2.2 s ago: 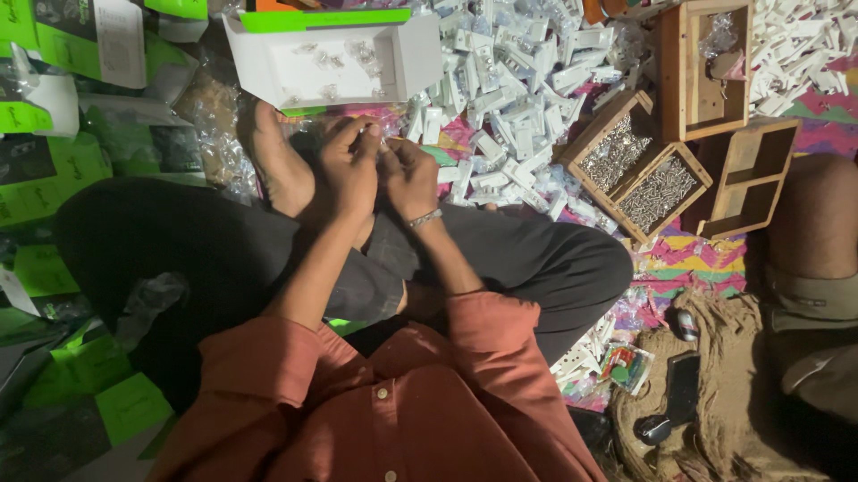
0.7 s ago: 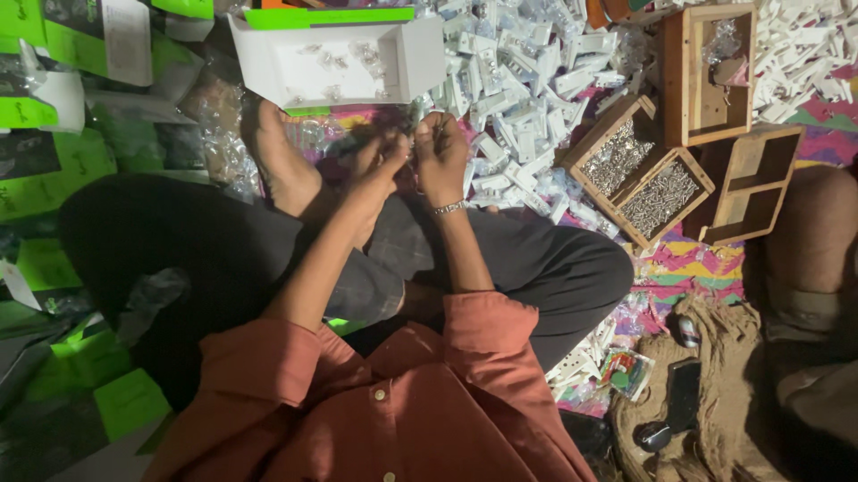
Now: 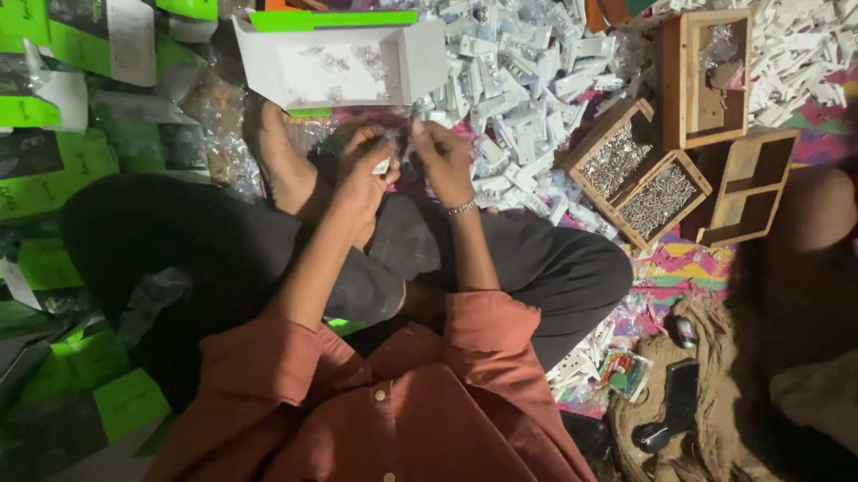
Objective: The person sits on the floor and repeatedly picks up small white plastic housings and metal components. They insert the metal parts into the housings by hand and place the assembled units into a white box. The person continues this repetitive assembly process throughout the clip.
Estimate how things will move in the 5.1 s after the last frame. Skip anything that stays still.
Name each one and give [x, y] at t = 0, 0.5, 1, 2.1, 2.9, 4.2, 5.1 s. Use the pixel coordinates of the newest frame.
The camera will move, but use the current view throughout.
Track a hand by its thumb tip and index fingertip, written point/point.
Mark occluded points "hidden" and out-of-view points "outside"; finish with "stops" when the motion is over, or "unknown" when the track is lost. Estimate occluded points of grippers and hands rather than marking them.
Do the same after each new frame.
thin metal screwdriver: hidden hidden [423, 137] hidden [407, 149] [446, 138] [413, 147]
small white plastic housing: [382, 166] [393, 154] [386, 153] [363, 126] [396, 161] hidden hidden
small white plastic housing: hidden hidden hidden hidden hidden [416, 154] [392, 137]
left hand: [391, 144]/[384, 136] [408, 162]/[405, 141] [406, 157]/[403, 139] [339, 96]/[375, 113] [380, 122]/[392, 126] [401, 141]/[415, 137] [399, 150]/[398, 118]
right hand: [416, 131]/[411, 134] [434, 124]/[423, 143] [407, 141]/[406, 145] [479, 113]/[466, 134] [389, 177]/[402, 161] [435, 132]/[437, 134] [412, 153]/[411, 140]

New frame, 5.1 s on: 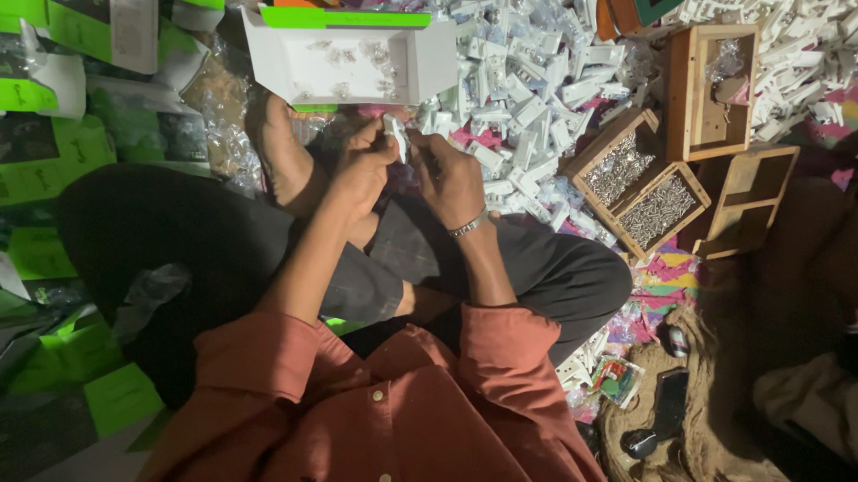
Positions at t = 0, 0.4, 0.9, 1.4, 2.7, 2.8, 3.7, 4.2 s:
thin metal screwdriver: [417, 147] [419, 149] [421, 151] [415, 150] [415, 136] [415, 136] [453, 137] [447, 138]
small white plastic housing: [395, 135] [397, 134] [394, 136] [392, 140] [395, 141] [394, 140] [418, 158] [421, 151]
left hand: [401, 149]/[402, 116] [404, 145]/[407, 124] [399, 151]/[406, 123] [395, 152]/[401, 127] [398, 139]/[402, 139] [401, 140]/[400, 122] [422, 162]/[417, 149] [405, 142]/[415, 141]
right hand: [416, 153]/[415, 140] [415, 180]/[416, 170] [408, 157]/[414, 146] [403, 160]/[409, 149] [410, 142]/[413, 142] [417, 136]/[417, 139] [464, 123]/[453, 135] [432, 133]/[422, 146]

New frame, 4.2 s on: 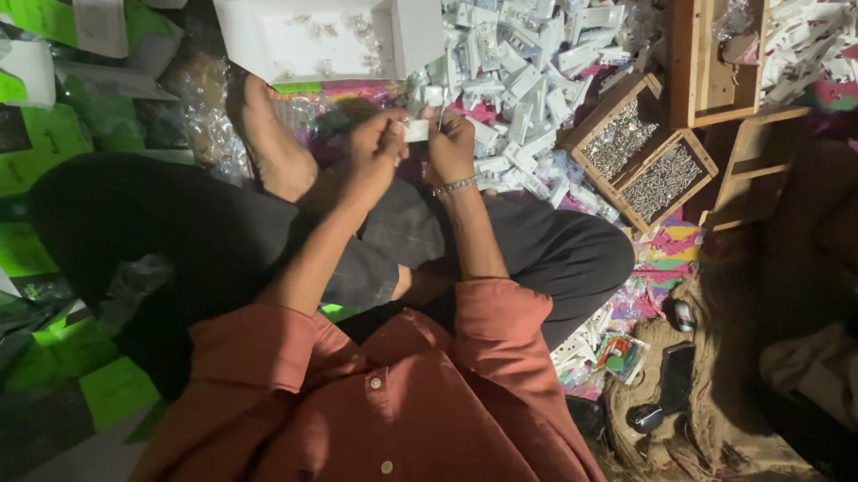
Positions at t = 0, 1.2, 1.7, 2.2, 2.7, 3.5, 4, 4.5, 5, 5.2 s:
thin metal screwdriver: [441, 115] [460, 113] [450, 129] [440, 144] [429, 160] [434, 129] [437, 109] [404, 122] [402, 128] [402, 131]
small white plastic housing: [414, 130] [400, 157] [380, 144] [370, 127] [417, 156] hidden hidden hidden hidden hidden
small white plastic housing: hidden hidden hidden hidden hidden [424, 104] [424, 104] [382, 125] [380, 123] [373, 122]
left hand: [397, 121]/[407, 120] [409, 133]/[424, 111] [382, 115]/[392, 96] [375, 108]/[373, 57] [390, 112]/[403, 92] [404, 131]/[409, 111] [395, 142]/[386, 95] [382, 118]/[386, 102] stops
right hand: [425, 111]/[416, 124] [457, 101]/[448, 113] [465, 91]/[455, 110] [427, 108]/[425, 114] [422, 179]/[436, 177] [444, 129]/[454, 112] [426, 123]/[421, 101] [412, 129]/[404, 114] [407, 153]/[405, 135] [401, 166]/[395, 150]

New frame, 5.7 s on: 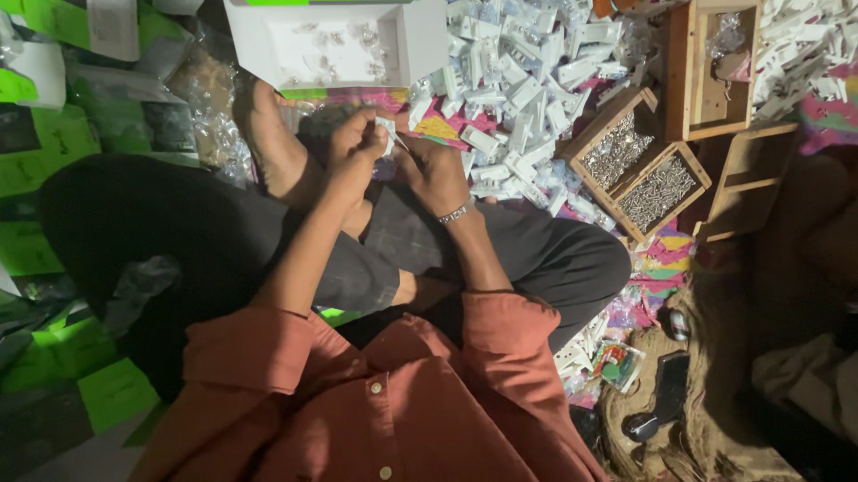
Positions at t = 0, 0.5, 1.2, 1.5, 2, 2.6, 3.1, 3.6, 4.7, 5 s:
thin metal screwdriver: [402, 143] [409, 133] [405, 129] [410, 129] hidden hidden [422, 143] hidden [442, 114] [426, 120]
small white plastic housing: [385, 135] [391, 130] [388, 133] [395, 139] [398, 142] [392, 136] [384, 136] [397, 133] [411, 140] [399, 145]
left hand: [388, 129]/[393, 120] [394, 135]/[396, 122] [386, 127]/[389, 114] [392, 131]/[395, 123] [404, 140]/[401, 131] [396, 132]/[400, 122] [389, 120]/[393, 117] [415, 140]/[408, 122] [408, 155]/[415, 129] [415, 153]/[418, 144]
right hand: [396, 154]/[398, 139] [406, 144]/[409, 137] [400, 136]/[405, 128] [414, 128]/[415, 139] [414, 140]/[415, 129] [411, 123]/[406, 126] [402, 134]/[402, 143] [424, 124]/[423, 137] [438, 113]/[435, 131] [431, 114]/[431, 132]

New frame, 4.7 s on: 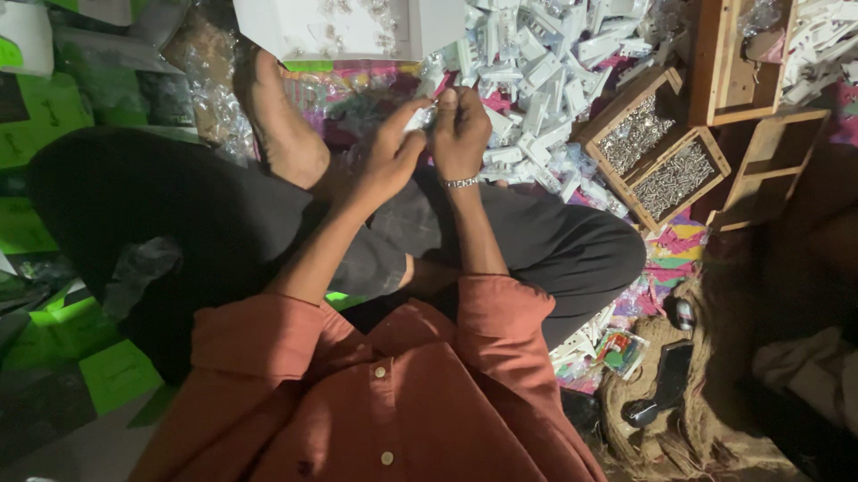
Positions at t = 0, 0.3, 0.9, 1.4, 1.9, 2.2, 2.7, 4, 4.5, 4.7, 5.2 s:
thin metal screwdriver: [452, 91] [435, 97] hidden hidden hidden [403, 115] hidden hidden hidden hidden [403, 128]
small white plastic housing: [420, 119] [407, 124] [411, 138] [339, 21] [348, 68] [382, 99] [456, 123] hidden hidden hidden hidden
small white plastic housing: hidden hidden hidden hidden hidden hidden hidden [425, 132] [424, 114] [399, 108] [386, 130]
left hand: [415, 134]/[423, 106] [423, 132]/[426, 123] [419, 141]/[425, 119] [357, 6]/outside [305, 28]/[372, 54] [360, 58]/[385, 82] [393, 86]/[417, 75] [434, 130]/[427, 110] [430, 117]/[432, 109] [380, 81]/[401, 85] [381, 93]/[391, 112]
right hand: [448, 90]/[444, 109] [441, 92]/[440, 110] [482, 85]/[476, 91] [470, 77]/[454, 102] [394, 141]/[396, 124] [385, 176]/[406, 83] [452, 146]/[457, 127] [444, 134]/[462, 134] [435, 144]/[442, 98] [446, 127]/[444, 107] [407, 142]/[407, 128]

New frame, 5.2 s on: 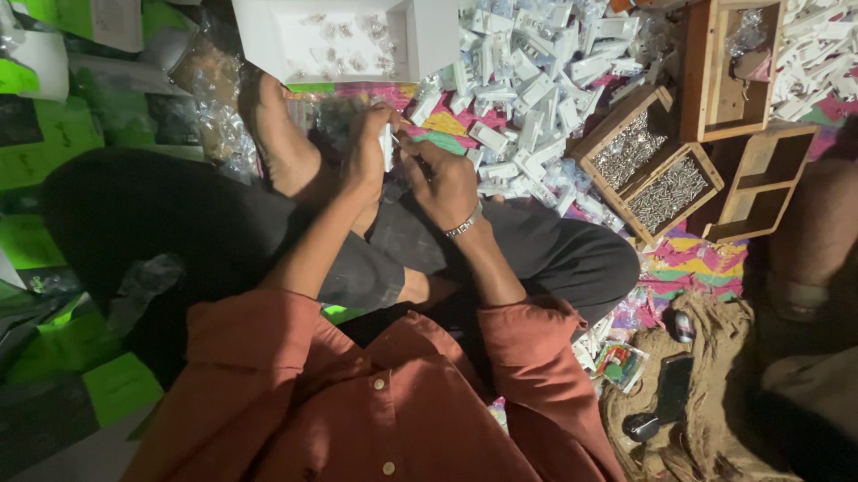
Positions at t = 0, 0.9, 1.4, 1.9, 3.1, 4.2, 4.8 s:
thin metal screwdriver: [402, 145] [409, 152] [406, 147] [407, 149] hidden [435, 130] [426, 119]
small white plastic housing: [386, 146] [380, 153] [382, 157] [382, 158] [416, 154] [416, 126] [401, 123]
left hand: [381, 111]/[391, 128] [382, 118]/[386, 130] [384, 123]/[391, 134] [380, 126]/[391, 135] [413, 146]/[417, 138] [416, 133]/[414, 108] [412, 129]/[416, 121]
right hand: [406, 157]/[406, 144] [390, 165]/[390, 156] [393, 165]/[399, 160] [393, 163]/[400, 164] [503, 104]/[500, 99] [432, 129]/[426, 141] [438, 123]/[432, 122]

